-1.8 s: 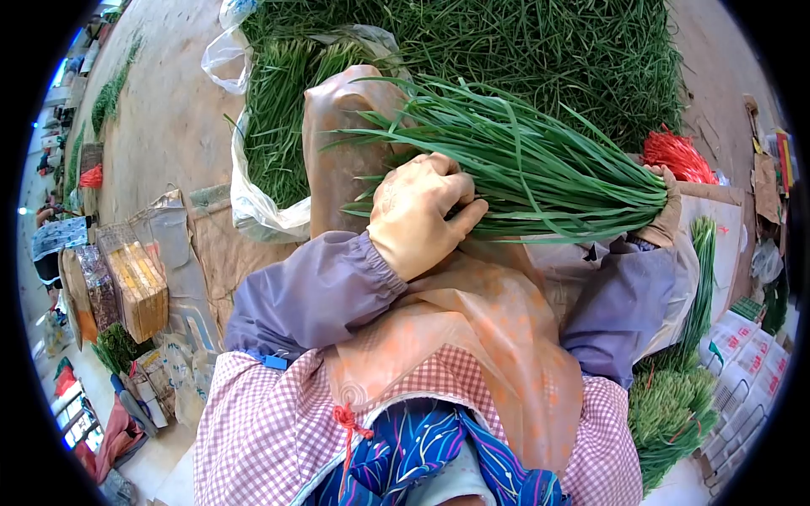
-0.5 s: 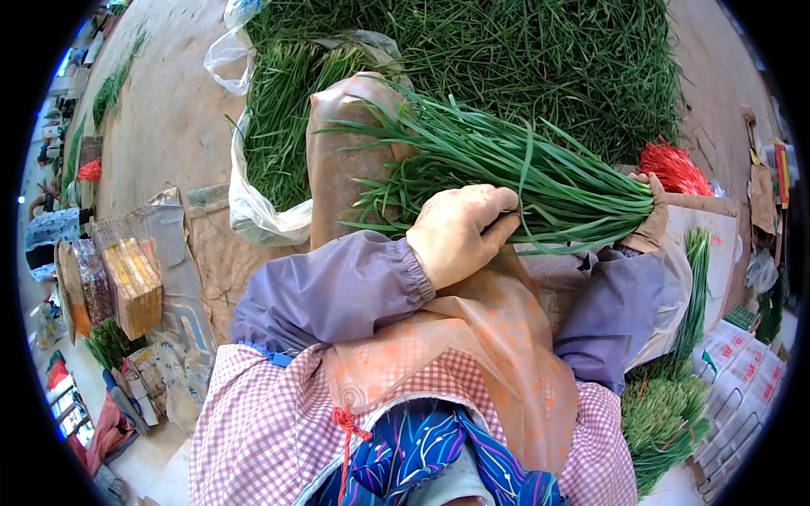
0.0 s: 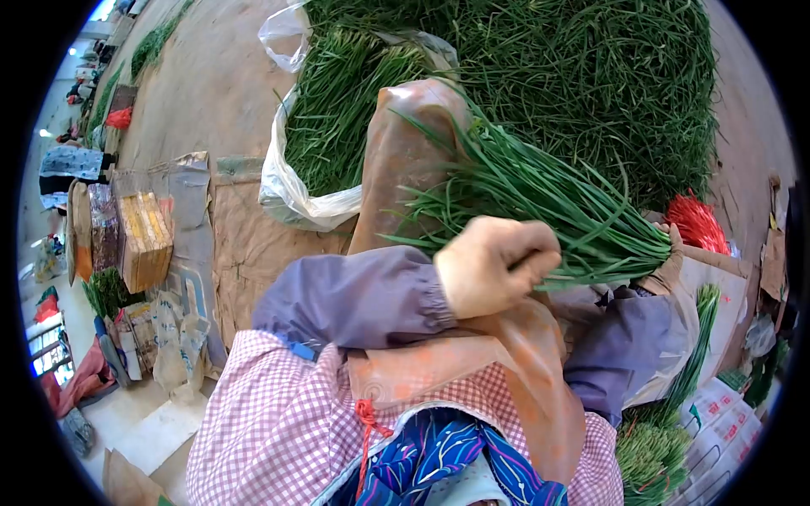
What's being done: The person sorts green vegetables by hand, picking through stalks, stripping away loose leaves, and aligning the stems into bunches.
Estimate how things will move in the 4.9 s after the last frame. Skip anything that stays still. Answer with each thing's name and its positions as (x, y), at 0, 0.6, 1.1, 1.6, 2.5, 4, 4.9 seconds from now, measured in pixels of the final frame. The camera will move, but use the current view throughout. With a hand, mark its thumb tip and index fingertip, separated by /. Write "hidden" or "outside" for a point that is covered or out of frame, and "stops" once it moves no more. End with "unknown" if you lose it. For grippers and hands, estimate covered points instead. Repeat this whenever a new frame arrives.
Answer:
bunch of green garlic chives: (544, 209) (646, 229) (641, 241) (637, 249) (631, 286) (626, 290) (618, 265)
left hand: (555, 262)/(555, 253) (523, 98)/(526, 23) (625, 287)/(610, 251) (597, 210)/(596, 238) (578, 179)/(575, 175) (624, 217)/(626, 187) (522, 51)/(522, 35)
right hand: (673, 225)/(667, 230) (749, 274)/(758, 272) (734, 272)/(741, 266) (740, 299)/(752, 288) (745, 371)/(752, 359) (747, 353)/(752, 343) (747, 338)/(753, 326)

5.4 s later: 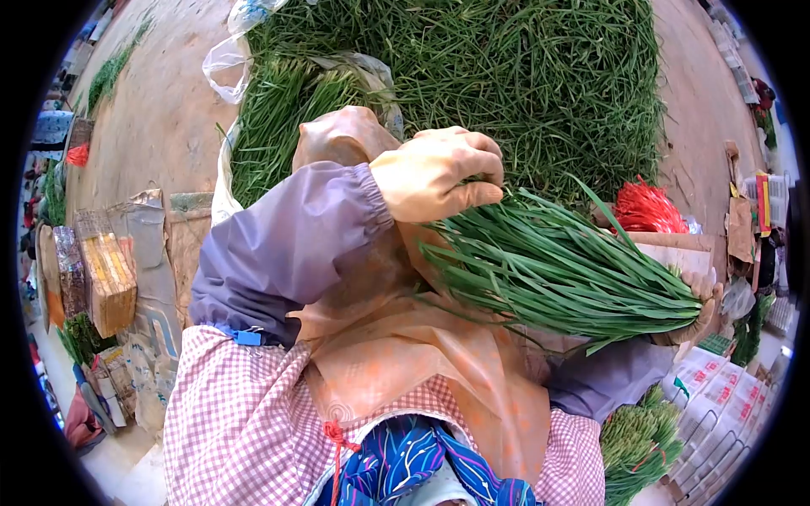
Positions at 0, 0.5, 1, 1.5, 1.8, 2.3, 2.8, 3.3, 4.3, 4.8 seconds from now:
bunch of green garlic chives: (563, 268) (557, 251) (565, 250) (556, 242) (558, 224) (609, 238) (629, 207) (737, 349) hidden hidden
left hand: (496, 196)/(497, 176) (462, 97)/(472, 112) (502, 234)/(536, 216) (479, 259)/(474, 252) (442, 137)/(459, 151) (576, 268)/(631, 187) (643, 234)/(640, 162) (710, 325)/(700, 266) (261, 140)/(259, 136) (345, 103)/(314, 88)
right hand: (709, 310)/(717, 282) (693, 270)/(700, 256) (686, 260)/(691, 249) (685, 258)/(690, 249) (680, 255)/(681, 249) (645, 213)/(668, 214) (572, 291)/(655, 195) (726, 357)/(741, 317) (577, 126)/(574, 98) (333, 166)/(330, 170)

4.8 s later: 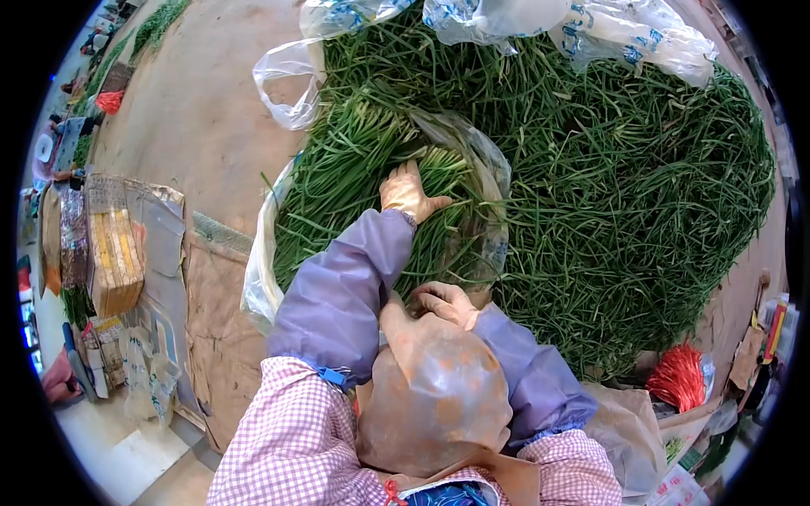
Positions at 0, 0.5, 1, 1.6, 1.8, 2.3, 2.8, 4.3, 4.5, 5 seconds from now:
bunch of green garlic chives: (428, 209) (432, 220) (418, 254) (412, 250) (422, 264) (431, 269) (606, 275) (570, 484) (568, 474) (575, 438)
left hand: (446, 204)/(408, 161) (443, 207)/(427, 178) (455, 269)/(457, 236) (447, 234)/(455, 221) (447, 243)/(457, 232) (445, 231)/(459, 220) (449, 270)/(455, 264) outside/(547, 505) outside/(527, 505) outside/(532, 462)
right hand: (417, 299)/(410, 296) (438, 261)/(438, 253) (472, 240)/(471, 232) (460, 243)/(462, 229) (464, 245)/(459, 232) (458, 246)/(468, 237) (715, 289)/(721, 275) (671, 411)/(673, 392) (666, 403)/(666, 384) (662, 370)/(658, 368)

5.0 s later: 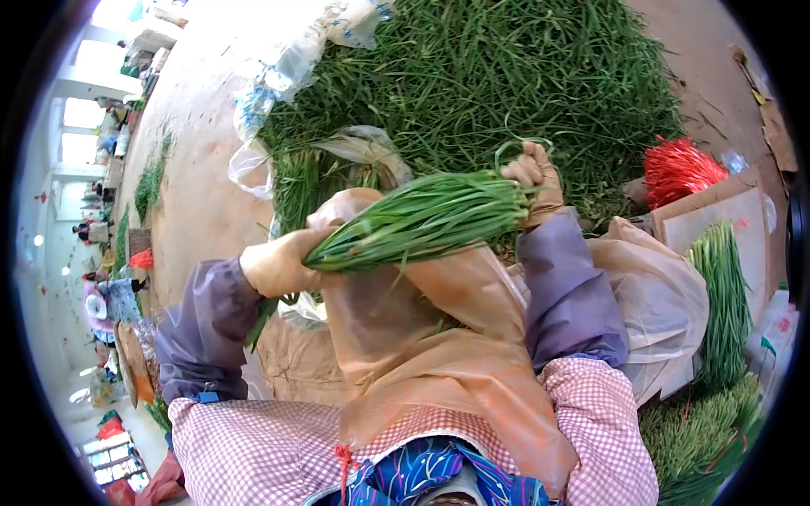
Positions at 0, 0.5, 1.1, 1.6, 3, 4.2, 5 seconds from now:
bunch of green garlic chives: (411, 221) (332, 259) (371, 269) (376, 265) (333, 287) (378, 260) (367, 255)
left hand: (342, 289)/(354, 238) (310, 307)/(326, 264) (314, 328)/(321, 281) (317, 330)/(327, 287) (312, 347)/(337, 309) (322, 349)/(345, 318) (311, 338)/(348, 323)
right hand: (550, 146)/(530, 145) (368, 282)/(336, 206) (570, 100)/(545, 103) (428, 206)/(427, 194) (372, 290)/(350, 280) (526, 169)/(521, 192) (450, 224)/(448, 213)

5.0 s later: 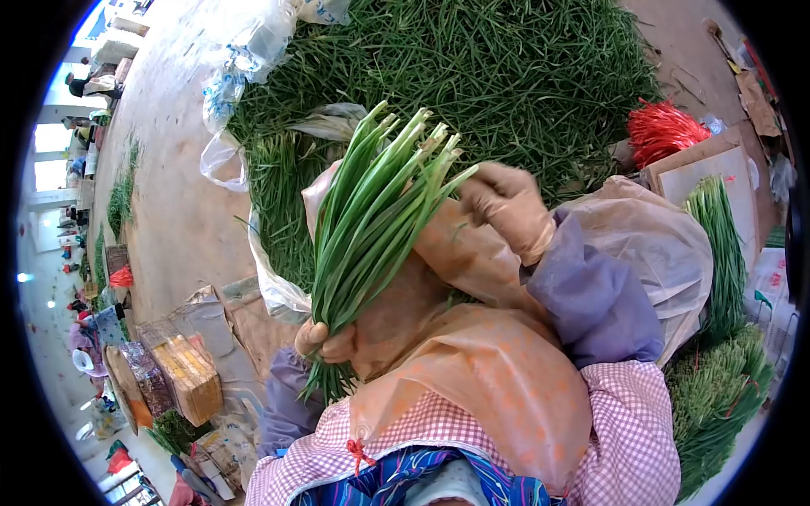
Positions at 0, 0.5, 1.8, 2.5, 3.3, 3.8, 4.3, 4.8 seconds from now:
bunch of green garlic chives: (370, 228) (367, 234) (343, 309) (403, 286) (395, 268) (391, 263) (389, 177) (445, 276)
left hand: (317, 329)/(355, 307) (338, 336)/(358, 310) (337, 348)/(339, 281) (330, 341)/(358, 286) (306, 323)/(330, 267) (293, 312)/(327, 253) (300, 241)/(325, 170) (352, 390)/(362, 336)
right hand: (465, 181)/(459, 171) (436, 172)/(439, 160) (362, 306)/(343, 296) (530, 147)/(527, 147) (516, 177)/(513, 183) (480, 180)/(464, 176) (482, 154)/(430, 170) (491, 160)/(446, 172)

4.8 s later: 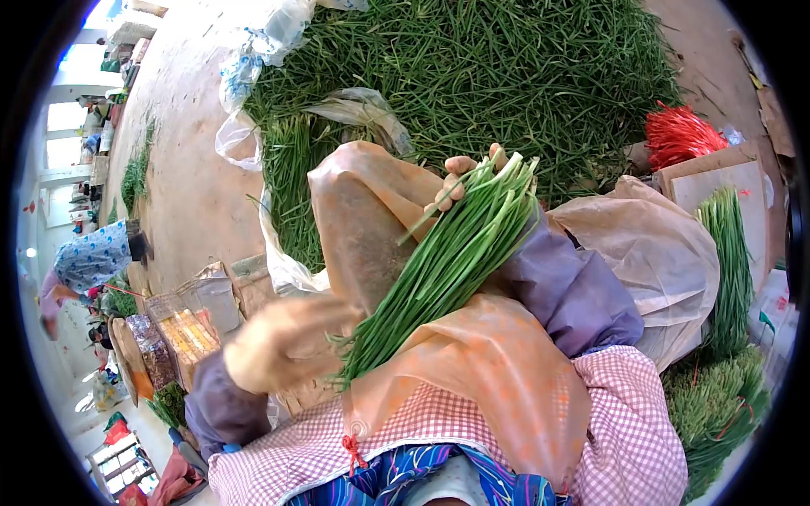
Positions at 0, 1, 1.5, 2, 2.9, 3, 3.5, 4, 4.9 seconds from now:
bunch of green garlic chives: (443, 263) (490, 279) (492, 276) (485, 276) (470, 265) (474, 270) (444, 298) (480, 277) (651, 207)
left hand: (341, 369)/(354, 316) (497, 302)/(518, 268) (493, 298)/(517, 253) (493, 297)/(510, 245) (478, 273)/(504, 233) (486, 268)/(511, 235) (500, 243)/(507, 241) (522, 234)/(509, 216) (691, 183)/(667, 86)
right hand: (497, 150)/(450, 159) (539, 145)/(506, 138) (533, 208)/(496, 191) (510, 203)/(511, 198) (598, 217)/(548, 178) (574, 201)/(535, 173) (508, 182)/(510, 146) (561, 151)/(557, 128) (630, 237)/(681, 143)

